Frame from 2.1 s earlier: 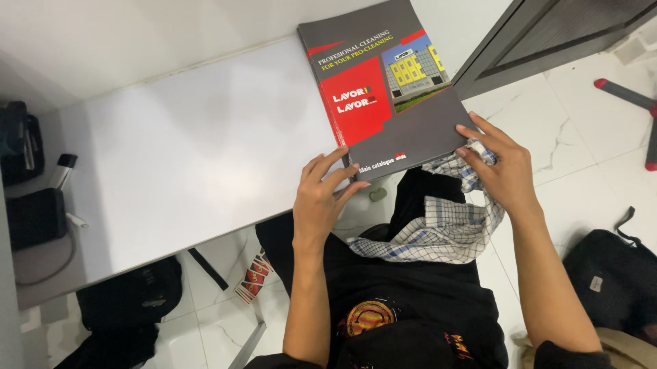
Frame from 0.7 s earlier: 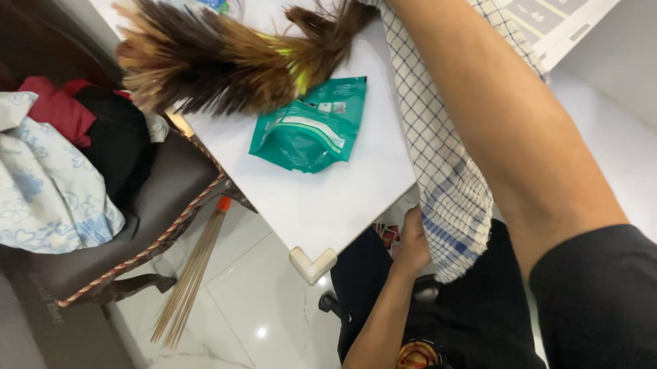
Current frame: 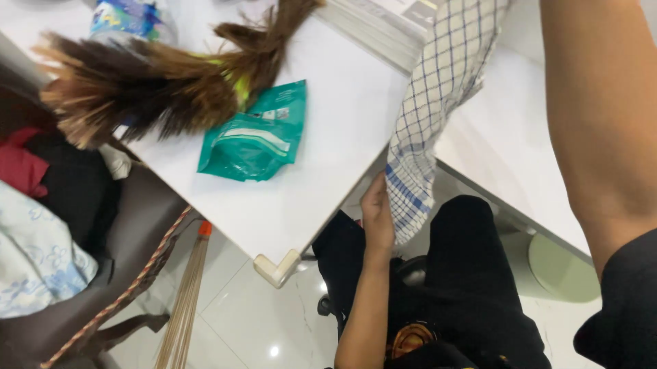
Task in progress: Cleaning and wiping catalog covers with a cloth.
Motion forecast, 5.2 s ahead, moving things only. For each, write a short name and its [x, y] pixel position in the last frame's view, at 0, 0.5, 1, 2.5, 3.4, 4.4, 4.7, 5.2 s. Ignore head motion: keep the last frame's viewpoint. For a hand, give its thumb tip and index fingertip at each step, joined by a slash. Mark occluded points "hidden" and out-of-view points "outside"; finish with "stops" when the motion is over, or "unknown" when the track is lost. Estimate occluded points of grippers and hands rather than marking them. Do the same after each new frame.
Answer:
checkered cloth: hidden [643, 270] [606, 239] [521, 233] [552, 224] [537, 225] [524, 228] [570, 221]
gray and red Lavor catalog: hidden [620, 168] [533, 168] [566, 170] [554, 176] [566, 181] [564, 175] [569, 172]
left hand: [396, 184]/[400, 167] [537, 216]/[539, 187] [483, 168]/[476, 152] [495, 182]/[488, 168] [498, 183]/[487, 165] [491, 184]/[471, 142] [493, 181]/[473, 140] [503, 178]/[488, 137]

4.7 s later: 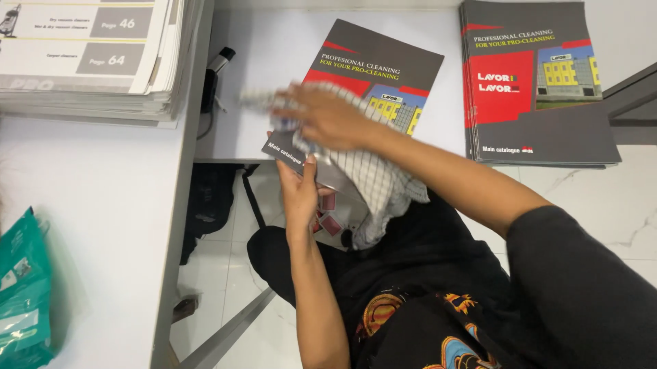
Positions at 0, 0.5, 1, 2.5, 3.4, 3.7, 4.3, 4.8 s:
checkered cloth: [372, 169] [399, 133] [400, 143] [379, 166] [382, 161] [410, 170] [471, 158] [392, 134]
gray and red Lavor catalog: [357, 108] [356, 105] [351, 104] [358, 109] [353, 106] [348, 114] [352, 103] [334, 115]
left hand: [313, 158]/[272, 135] [315, 151]/[276, 127] [304, 152]/[275, 132] [312, 151]/[290, 134] [305, 151]/[288, 136] [302, 156]/[282, 140] [330, 193]/[365, 168] [354, 195]/[356, 164]
right hand: [306, 120]/[280, 96] [352, 78]/[338, 43] [352, 116]/[346, 82] [314, 96]/[298, 65] [354, 136]/[336, 105] [362, 155]/[344, 129] [507, 113]/[515, 69] [331, 77]/[313, 55]

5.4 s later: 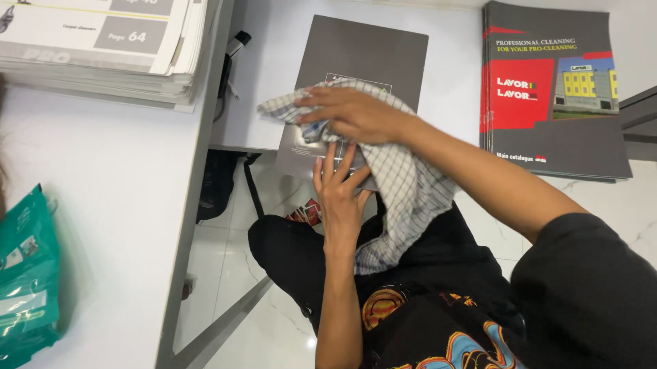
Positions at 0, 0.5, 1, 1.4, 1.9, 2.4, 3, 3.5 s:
checkered cloth: [400, 179] [408, 193] [425, 271] [507, 257] [537, 250] [550, 270] [536, 263] [545, 257]
gray and red Lavor catalog: [354, 100] [358, 103] [355, 137] [485, 146] [545, 110] [550, 110] [544, 109] [556, 100]
left hand: [372, 189]/[372, 164] [367, 186]/[373, 162] [330, 220]/[306, 197] [452, 185]/[408, 151] [506, 184]/[507, 143] [510, 186]/[514, 148] [507, 179]/[511, 146] [522, 189]/[526, 140]
right hand: [337, 100]/[312, 90] [397, 165]/[377, 148] [420, 254]/[419, 194] [576, 251]/[581, 182] [598, 189]/[615, 173] [577, 194]/[606, 174] [574, 193]/[604, 172] [606, 202]/[626, 185]

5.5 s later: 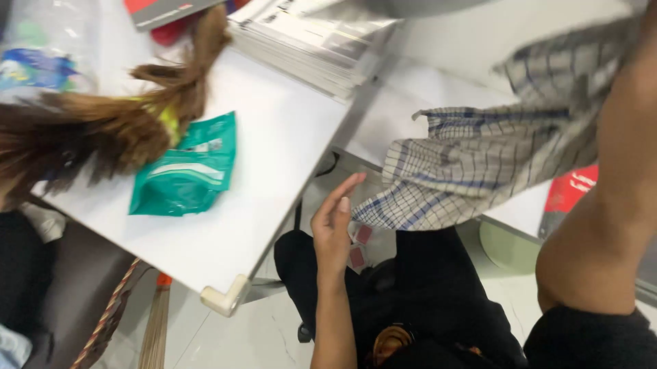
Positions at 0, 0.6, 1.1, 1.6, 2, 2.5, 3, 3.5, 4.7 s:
checkered cloth: [483, 154] [536, 284] [474, 234] [492, 220] [501, 205] [489, 223] [508, 225] [509, 234] [494, 207]
gray and red Lavor catalog: [431, 8] [528, 176] [505, 173] [503, 167] [501, 165] [498, 164] [498, 169] [500, 166] [489, 157]
left hand: [347, 196]/[358, 178] [454, 188]/[434, 151] [445, 171]/[436, 148] [440, 169]/[445, 164] [447, 163]/[450, 158] [437, 159]/[437, 157] [441, 161]/[440, 161] [441, 158]/[439, 154] [452, 225]/[484, 212]
right hand: [618, 94]/[624, 63] [503, 252]/[520, 212] [467, 173]/[477, 141] [481, 151]/[480, 120] [500, 132]/[509, 110] [504, 142]/[509, 117] [500, 178]/[500, 147] [533, 176]/[544, 154] [486, 134]/[485, 108]

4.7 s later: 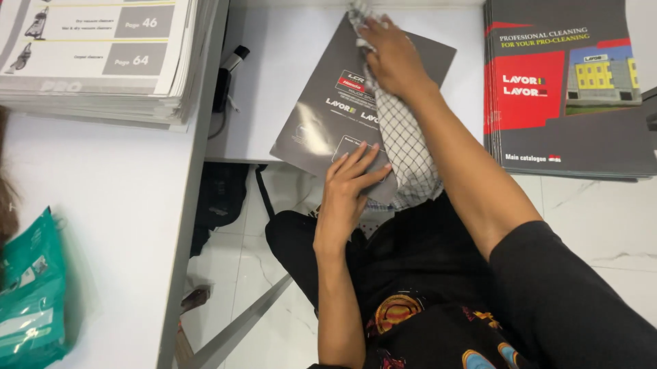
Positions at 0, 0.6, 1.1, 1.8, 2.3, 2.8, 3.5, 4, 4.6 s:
checkered cloth: [406, 144] [403, 181] [419, 151] [415, 130] [425, 161] [438, 247] [536, 243] [527, 241] [531, 228]
gray and red Lavor catalog: [361, 108] [359, 105] [351, 103] [355, 103] [357, 90] [337, 118] [529, 133] [516, 114] [522, 104]
left hand: [364, 198]/[385, 170] [374, 195]/[386, 168] [372, 189]/[390, 155] [377, 185]/[394, 154] [378, 181]/[400, 151] [364, 186]/[355, 156] [512, 190]/[511, 157] [513, 186]/[518, 155] [514, 176]/[514, 147]
right hand: [358, 72]/[341, 44] [351, 104]/[324, 85] [390, 76]/[380, 46] [359, 56]/[338, 32] [406, 99]/[387, 71] [450, 239]/[440, 209] [598, 208]/[633, 182] [586, 199]/[616, 179] [593, 182]/[620, 162]

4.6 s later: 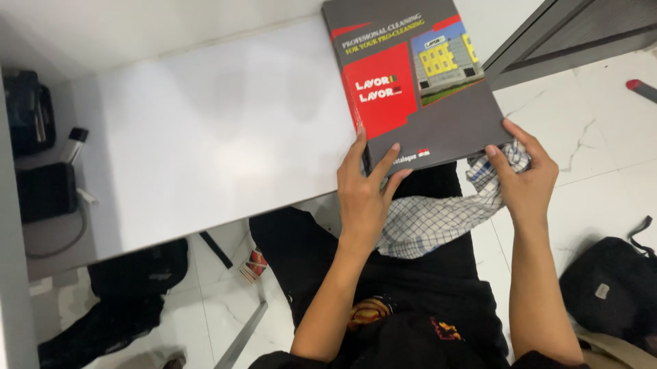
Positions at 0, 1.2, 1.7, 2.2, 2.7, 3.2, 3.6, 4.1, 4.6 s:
checkered cloth: [447, 210] outside [6, 338] outside [298, 341] [278, 190] [295, 156] [292, 162] [316, 192]
gray and red Lavor catalog: hidden hidden hidden hidden [168, 248] [237, 180] [255, 164] [251, 154] [251, 150]
left hand: [407, 173]/[394, 146] [181, 274]/[198, 253] [165, 296]/[163, 278] [130, 328]/[123, 299] [239, 330]/[192, 258] [191, 218]/[187, 207] [202, 205]/[213, 204] [226, 202]/[220, 194] [222, 199]/[225, 200]
right hand: [486, 150]/[502, 124] outside unknown

